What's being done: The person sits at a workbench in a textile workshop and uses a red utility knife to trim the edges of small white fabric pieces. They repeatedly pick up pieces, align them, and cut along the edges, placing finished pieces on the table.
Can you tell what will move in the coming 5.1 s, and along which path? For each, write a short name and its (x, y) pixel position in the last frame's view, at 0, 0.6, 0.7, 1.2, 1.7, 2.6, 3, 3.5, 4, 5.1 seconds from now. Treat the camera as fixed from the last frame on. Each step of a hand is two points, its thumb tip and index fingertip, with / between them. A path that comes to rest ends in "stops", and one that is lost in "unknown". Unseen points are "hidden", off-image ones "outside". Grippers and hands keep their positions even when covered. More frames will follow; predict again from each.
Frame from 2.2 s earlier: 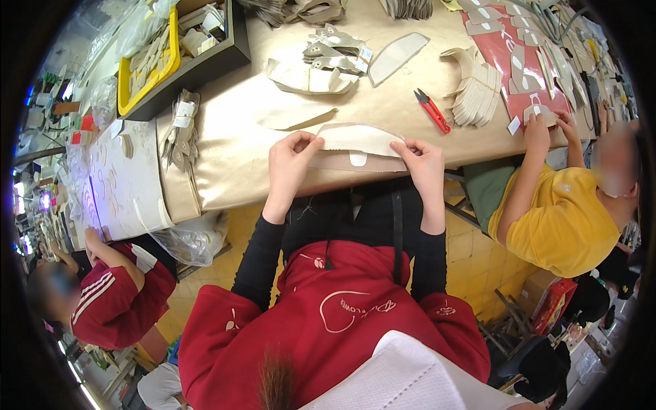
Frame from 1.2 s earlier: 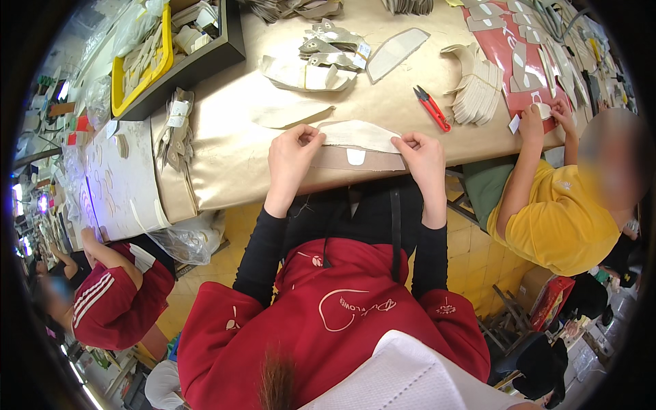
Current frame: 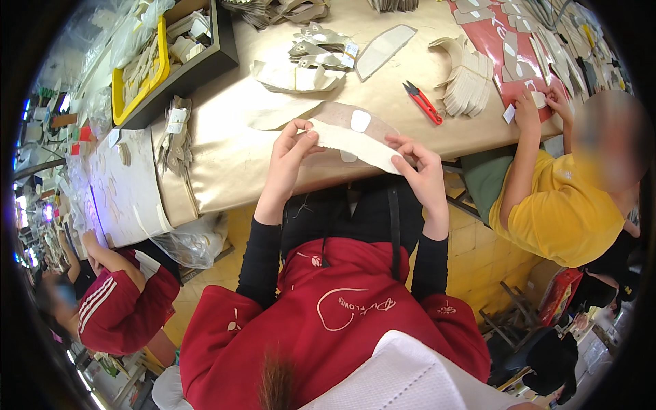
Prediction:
cream curved fabric piece: (356, 145) (380, 158) (378, 159) (374, 157) (380, 169) (359, 131) (357, 121) stops
left hand: (314, 131)/(314, 131) (369, 158)/(382, 153) (379, 167)/(382, 164) (370, 161)/(374, 157) (377, 173)/(379, 167) (322, 124)/(322, 125) (321, 112)/(316, 116) (320, 118)/(313, 121) (321, 117)/(315, 121) (315, 117)/(312, 121)
right hand: (392, 159)/(395, 160) (394, 169)/(393, 168) (395, 172)/(395, 173) (397, 175)/(396, 166) (397, 175)/(396, 169) (398, 148)/(401, 150) (388, 136)/(398, 142) stops

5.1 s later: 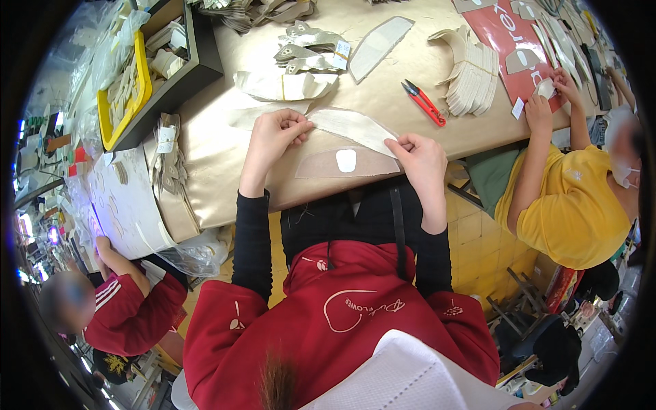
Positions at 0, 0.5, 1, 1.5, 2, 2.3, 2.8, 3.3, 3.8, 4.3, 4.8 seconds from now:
cream curved fabric piece: (353, 126) (355, 126) (322, 118) (356, 149) (365, 139) (365, 138) (364, 137) (364, 138) (365, 138) (370, 140) (371, 139)
left hand: (309, 122)/(306, 127) (310, 128)/(305, 126) (312, 119)/(319, 111) (325, 132)/(346, 128) (328, 135)/(324, 143) (326, 134)/(321, 139) (327, 132)/(319, 139) (327, 131)/(319, 137) (315, 129)/(303, 135) (349, 147)/(345, 137) (360, 152)/(367, 133)
right hand: (389, 142)/(399, 146) (394, 143)/(399, 146) (382, 140)/(378, 130) (373, 151)/(369, 142) (392, 139)/(396, 140) (392, 137)/(397, 139) (392, 139)/(398, 141) (393, 139)/(397, 141) (392, 140)/(397, 141) (391, 139)/(396, 140) (391, 145)/(393, 147)

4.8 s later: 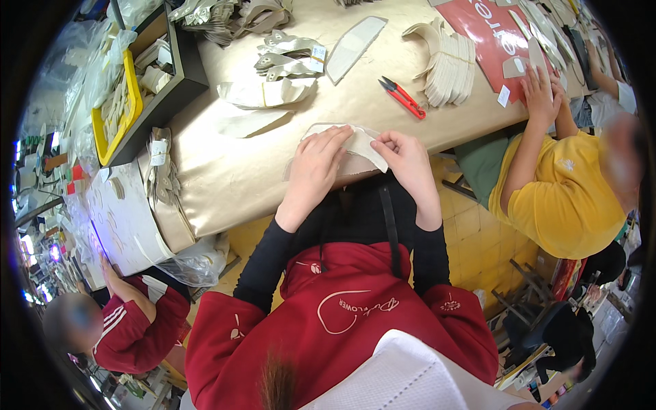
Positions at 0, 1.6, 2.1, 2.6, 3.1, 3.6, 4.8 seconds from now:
left hand: (344, 151)/(349, 132) (352, 154)/(371, 146) (360, 159)/(379, 151) (365, 166)/(385, 153) (385, 160)/(386, 153) (380, 160)/(384, 153) (362, 143)/(363, 137)
right hand: (374, 143)/(377, 144) (392, 156)/(399, 159) (393, 151)/(405, 153) (396, 158)/(398, 168) (398, 159)/(394, 167) (395, 160)/(390, 168) (378, 149)/(388, 144)

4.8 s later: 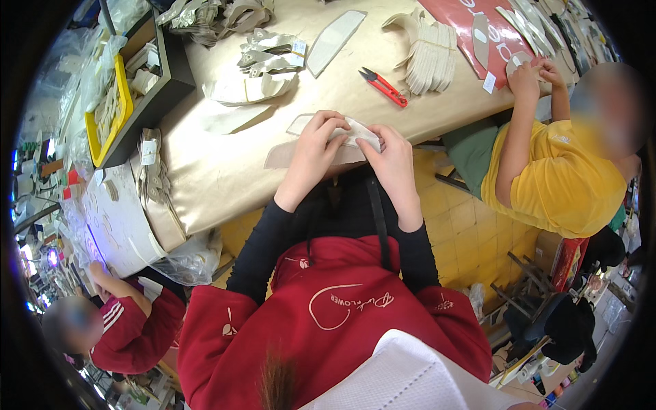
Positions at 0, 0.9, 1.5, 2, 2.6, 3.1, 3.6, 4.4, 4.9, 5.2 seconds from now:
cream curved fabric piece: (350, 129) (339, 122) (332, 120) (329, 119) (334, 122) (336, 122) (312, 128) (313, 129) (312, 129) (369, 138)
taupe curved piece with white patch: (346, 119) (346, 119) (346, 119) (346, 119) (346, 119) (346, 119) (346, 119) (346, 119) (346, 119) (375, 138)
left hand: (345, 135)/(346, 129) (344, 142)/(345, 133) (345, 145)/(352, 130) (343, 148)/(358, 121) (357, 151)/(364, 135) (361, 148)/(368, 132) (366, 137)/(374, 126) (374, 129)/(376, 116) (366, 124)/(368, 115) (364, 130)/(365, 120)
right hand: (362, 139)/(371, 135) (359, 130)/(368, 129) (359, 124)/(369, 126) (369, 137)/(380, 138) (374, 138)/(383, 142) (383, 140)/(387, 144) (382, 140)/(391, 139) (383, 142)/(387, 134) (381, 150)/(383, 131) (393, 146)/(402, 130)

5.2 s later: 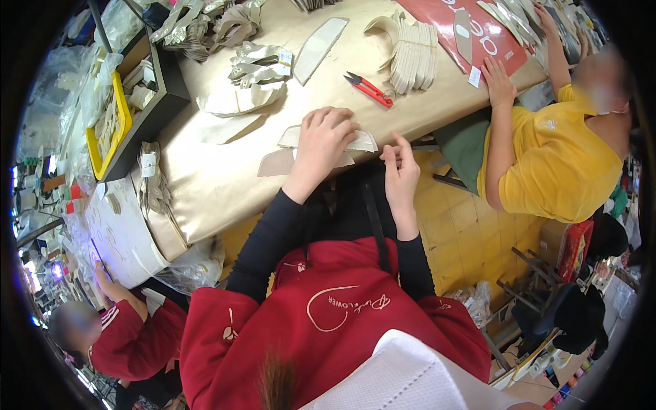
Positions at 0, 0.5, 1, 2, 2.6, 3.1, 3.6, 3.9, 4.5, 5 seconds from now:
cream curved fabric piece: (359, 140) (358, 173) (354, 176) (332, 195) (345, 199) (342, 199) (295, 188) (312, 186) (316, 135) (292, 151)
taupe curved piece with white patch: (361, 138) (361, 172) (360, 179) (328, 196) (343, 202) (338, 202) (289, 189) (307, 188) (314, 136) (290, 153)
red thread snips: (370, 90) (370, 90) (370, 90) (368, 136) (368, 162) (365, 164) (371, 106) stops
left hand: (353, 133)/(354, 123) (359, 147)/(359, 144) (363, 144)/(365, 151) (327, 145)/(341, 146) (337, 151)/(347, 150) (338, 154)/(349, 153) (306, 141)/(317, 141) (324, 143)/(328, 134) (319, 157)/(305, 138) (306, 156)/(296, 132)
right hand: (383, 146)/(391, 131) (378, 149)/(373, 147) (384, 152)/(376, 151) (364, 144)/(365, 128) (355, 164)/(362, 144) (355, 166)/(361, 147) (334, 146)/(339, 137) (345, 144)/(340, 152) (325, 148)/(319, 125) (333, 136)/(332, 109)

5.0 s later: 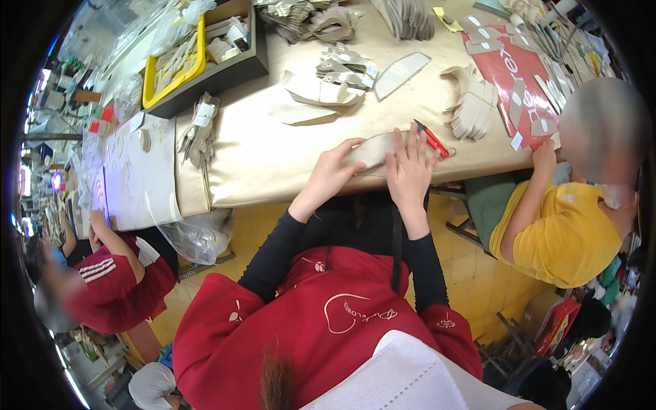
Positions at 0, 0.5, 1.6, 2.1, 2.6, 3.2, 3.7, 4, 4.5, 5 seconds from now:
cream curved fabric piece: (373, 151) (303, 160) stops
taupe curved piece with white patch: (373, 151) (303, 158) stops
cream curved fabric piece: (304, 114) (304, 114) (397, 183) (409, 173) (457, 182) (415, 187) (410, 188) (395, 190) (398, 204) (374, 170)
left hand: (360, 164)/(357, 139) (298, 141)/(297, 124) (390, 183)/(393, 173) (359, 158)/(364, 161) (206, 170)/(206, 161) (384, 190)/(389, 178) (382, 192)/(387, 182) (353, 178)/(361, 172) (275, 242)/(287, 221) (356, 169)/(353, 144)
right hand: (388, 155)/(395, 131) (379, 187)/(384, 164) (397, 185)/(393, 180) (431, 182)/(426, 171) (480, 193)/(474, 181) (442, 189)/(427, 175) (396, 196)/(391, 187) (389, 201)/(385, 199) (391, 214)/(387, 204) (419, 151)/(426, 140)

